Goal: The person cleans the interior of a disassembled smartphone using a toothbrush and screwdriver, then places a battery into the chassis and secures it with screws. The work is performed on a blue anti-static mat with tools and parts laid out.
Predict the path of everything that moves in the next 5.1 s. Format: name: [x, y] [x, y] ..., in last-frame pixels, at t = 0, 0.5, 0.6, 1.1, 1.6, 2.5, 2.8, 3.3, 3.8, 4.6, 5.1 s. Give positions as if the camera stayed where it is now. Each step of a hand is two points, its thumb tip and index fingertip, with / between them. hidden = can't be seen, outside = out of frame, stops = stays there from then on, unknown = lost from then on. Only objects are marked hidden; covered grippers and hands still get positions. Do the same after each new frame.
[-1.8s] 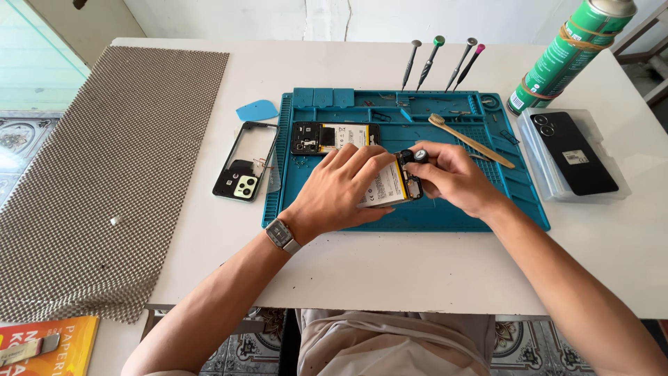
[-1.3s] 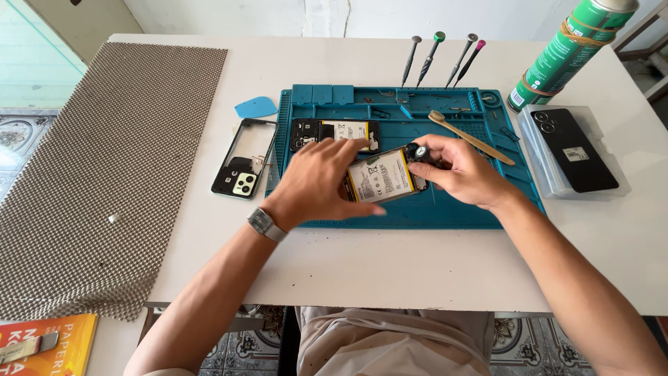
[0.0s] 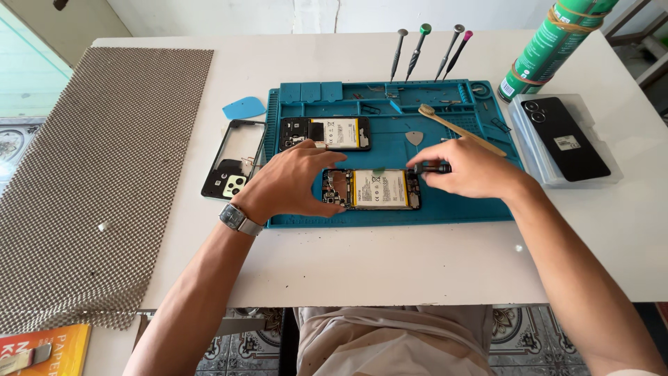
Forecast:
black-handled precision screwdriver: [430, 168] [433, 189] [432, 187] [430, 183] [430, 184] [386, 204] [388, 205] [390, 203] [377, 193] stops
left hand: [338, 212]/[339, 155] [338, 209]/[337, 184] [337, 208]/[336, 188] [341, 212]/[339, 193] [345, 211]/[339, 193] [342, 213]/[340, 189] [343, 213]/[336, 193] [345, 213]/[337, 194] [343, 216]/[336, 184] [341, 214]/[338, 168] [342, 213]/[331, 194]
right hand: [425, 183]/[412, 170] [430, 201]/[413, 187] [431, 203]/[414, 188] [421, 197]/[416, 187] [421, 198]/[415, 187] [372, 211]/[368, 198] [372, 215]/[370, 202] [374, 213]/[370, 201] [362, 208]/[358, 183] [354, 206]/[351, 180] [351, 208]/[355, 184]

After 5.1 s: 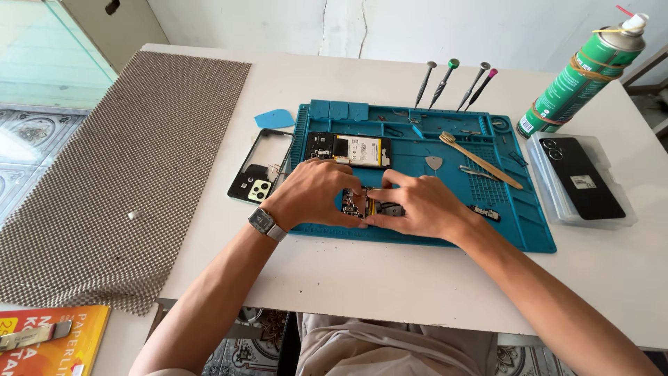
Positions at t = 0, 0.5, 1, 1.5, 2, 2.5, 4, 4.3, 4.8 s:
black-handled precision screwdriver: [391, 210] [379, 217] [390, 217] [391, 219] [391, 220] [454, 160] hidden hidden hidden
left hand: [360, 225]/[351, 206] [357, 223]/[352, 201] [359, 226]/[354, 201] [361, 227]/[359, 196] [364, 222]/[361, 196] [365, 226]/[358, 207] [379, 226]/[364, 204] [377, 231]/[362, 208] [376, 232]/[356, 211]
right hand: [369, 221]/[374, 199] [355, 240]/[377, 204] [365, 238]/[373, 203] [369, 243]/[371, 205] [369, 251]/[372, 209] [428, 168]/[446, 165] [426, 202]/[451, 208] [420, 208]/[456, 214] [404, 209]/[450, 221]

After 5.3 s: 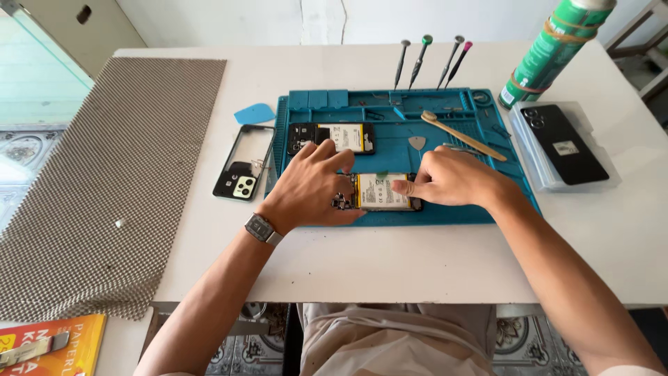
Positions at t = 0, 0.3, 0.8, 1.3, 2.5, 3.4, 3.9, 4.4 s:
black-handled precision screwdriver: hidden hidden hidden [424, 157] hidden hidden [483, 130] [454, 146]
left hand: [362, 215]/[344, 196] [361, 214]/[346, 195] [357, 209]/[347, 190] [364, 217]/[347, 194] [357, 208]/[344, 194] [359, 207]/[349, 186] [362, 208]/[359, 164] [358, 217]/[352, 155]
right hand: [393, 190]/[433, 196] [397, 191]/[428, 192] [402, 188]/[426, 185] [415, 145]/[451, 170] [409, 187]/[444, 197] [411, 173]/[459, 184] [461, 130]/[477, 143] [443, 157]/[446, 147]

